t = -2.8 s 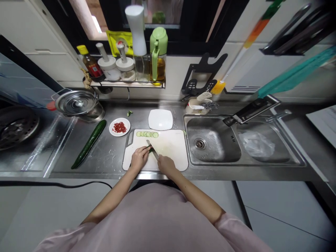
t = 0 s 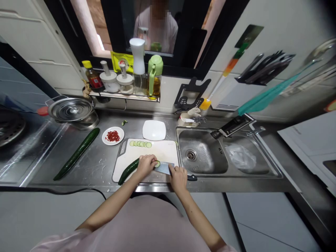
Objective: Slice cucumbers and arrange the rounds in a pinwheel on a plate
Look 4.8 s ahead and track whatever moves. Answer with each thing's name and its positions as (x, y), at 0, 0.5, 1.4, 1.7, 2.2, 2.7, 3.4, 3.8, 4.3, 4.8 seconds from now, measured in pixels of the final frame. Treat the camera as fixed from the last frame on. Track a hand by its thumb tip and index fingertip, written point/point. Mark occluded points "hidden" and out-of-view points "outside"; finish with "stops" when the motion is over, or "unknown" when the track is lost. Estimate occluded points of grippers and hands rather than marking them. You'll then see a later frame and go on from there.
kitchen knife with black handle: (172, 170) (171, 169) (171, 167) (167, 165) (159, 164) (154, 164) (149, 165) (147, 163) (146, 161) (144, 159)
partly sliced cucumber: (129, 169) (129, 169) (129, 169) (136, 162) (136, 161) (134, 162) (128, 164) stops
round cucumber slice: (157, 164) (149, 156) (137, 144) (131, 143) stops
left hand: (157, 161)/(156, 162) (150, 144)/(149, 145) (137, 142)/(138, 141) (141, 160)/(140, 157) (139, 161)/(140, 156) (139, 161)/(140, 155) (138, 159)/(140, 155) stops
right hand: (170, 173)/(169, 164) (173, 174)/(172, 165) (173, 172)/(172, 164) (171, 170)/(169, 164) (160, 168)/(160, 170) (157, 168)/(157, 168) (152, 170)/(151, 168) (151, 171)/(149, 169) (151, 170)/(148, 168) (149, 167)/(146, 166)

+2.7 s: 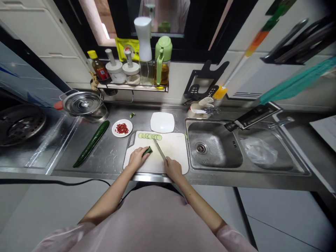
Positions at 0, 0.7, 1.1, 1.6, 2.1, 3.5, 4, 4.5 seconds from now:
kitchen knife with black handle: (163, 157) (158, 158) (156, 156) (154, 153) (153, 152) stops
partly sliced cucumber: (143, 154) (137, 156) (136, 156) (137, 155) stops
right hand: (166, 160)/(166, 161) (161, 162)/(159, 160) (160, 163)/(158, 161) (159, 162)/(157, 160) (158, 159)/(155, 158) stops

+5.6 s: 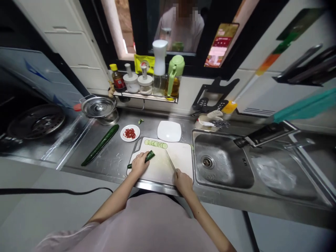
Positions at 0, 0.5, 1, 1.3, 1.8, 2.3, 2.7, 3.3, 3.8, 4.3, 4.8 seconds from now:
kitchen knife with black handle: (174, 169) (173, 167) (172, 166) (172, 167) (177, 167) (182, 173) (182, 173) (180, 172) (169, 171) (167, 170) (165, 169)
partly sliced cucumber: (142, 160) (135, 157) (126, 150) stops
round cucumber slice: hidden hidden hidden hidden hidden (169, 160) (169, 159) (155, 156) stops
left hand: (147, 161)/(149, 151) (141, 156)/(139, 146) (133, 148)/(131, 140) (133, 148)/(130, 140) (158, 150)/(158, 145) (172, 161)/(172, 160) (168, 157)/(168, 157) (153, 156)/(153, 155) (153, 153)/(152, 153) stops
right hand: (177, 173)/(176, 173) (176, 172)/(176, 172) (175, 172)/(175, 171) (175, 172)/(175, 171) (180, 172)/(179, 167) (182, 176)/(182, 166) (182, 176)/(182, 167) (181, 175)/(182, 173) (172, 174)/(172, 175) (170, 174)/(170, 175) (171, 175)/(168, 175)

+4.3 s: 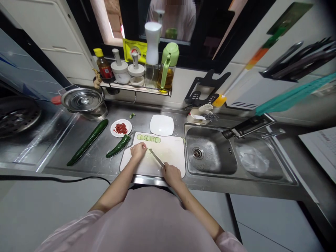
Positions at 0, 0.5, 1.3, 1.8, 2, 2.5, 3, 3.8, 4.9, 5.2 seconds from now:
kitchen knife with black handle: (161, 163) (159, 162) (158, 162) (161, 165) (162, 165) (162, 164) (162, 164) (165, 165) (176, 166) (178, 167)
round cucumber slice: (149, 150) (150, 150) (149, 149) (149, 150) (149, 150) (149, 150) (150, 151) (139, 143) stops
left hand: (146, 147)/(145, 147) (146, 147)/(145, 147) (146, 148)/(145, 147) (146, 148)/(145, 147) (146, 148)/(145, 147) (146, 150)/(147, 148) (146, 151)/(148, 149) (135, 143)/(137, 141) (159, 141)/(159, 136) (158, 141)/(160, 138)
right hand: (165, 167)/(164, 168) (166, 168)/(163, 168) (165, 168)/(163, 167) (167, 171)/(165, 170) (169, 172)/(166, 171) (167, 170)/(165, 169) (167, 170)/(165, 169) (168, 169)/(167, 171) (178, 171)/(178, 172) (182, 173)/(181, 173)

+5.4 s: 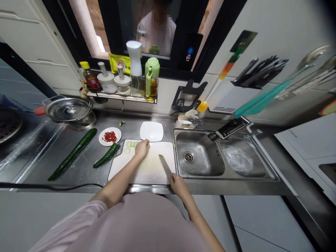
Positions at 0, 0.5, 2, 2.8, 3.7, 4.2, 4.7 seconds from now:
kitchen knife with black handle: (168, 172) (159, 169) (151, 168) stops
round cucumber slice: (148, 145) (140, 156) stops
left hand: (148, 145)/(149, 142) (139, 156)/(138, 155) stops
right hand: (171, 177)/(171, 178) (161, 173)/(162, 175) (156, 175)/(154, 173) (155, 172)/(152, 170) (158, 176)/(156, 175) (156, 173)/(152, 170) (156, 174)/(153, 172)

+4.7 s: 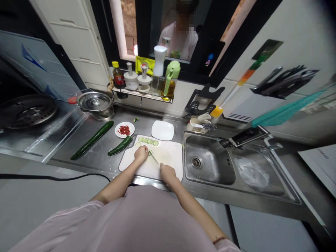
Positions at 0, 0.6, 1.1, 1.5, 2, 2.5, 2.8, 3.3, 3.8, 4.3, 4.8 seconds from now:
kitchen knife with black handle: (158, 163) (162, 167) (162, 167) (162, 166) (162, 165) (171, 165) (172, 168) (166, 166) (161, 167) stops
round cucumber slice: (150, 153) (141, 147) (139, 145) stops
round cucumber slice: (156, 143) (156, 143) (156, 143) (156, 143) (156, 143) (156, 143) (155, 143) (150, 152) stops
left hand: (147, 152)/(147, 150) (138, 147)/(138, 146) (136, 146)/(136, 144) (136, 145)/(137, 143) (142, 144)/(140, 143) (156, 143)/(157, 140) (155, 143)/(156, 140) (149, 152)/(148, 148) stops
right hand: (164, 170)/(161, 168) (168, 173)/(166, 174) (166, 172)/(165, 173) (166, 172)/(164, 172) (166, 171)/(165, 172) (174, 171)/(173, 172) (174, 173)/(174, 174) (169, 171)/(169, 172) (164, 172)/(164, 173) stops

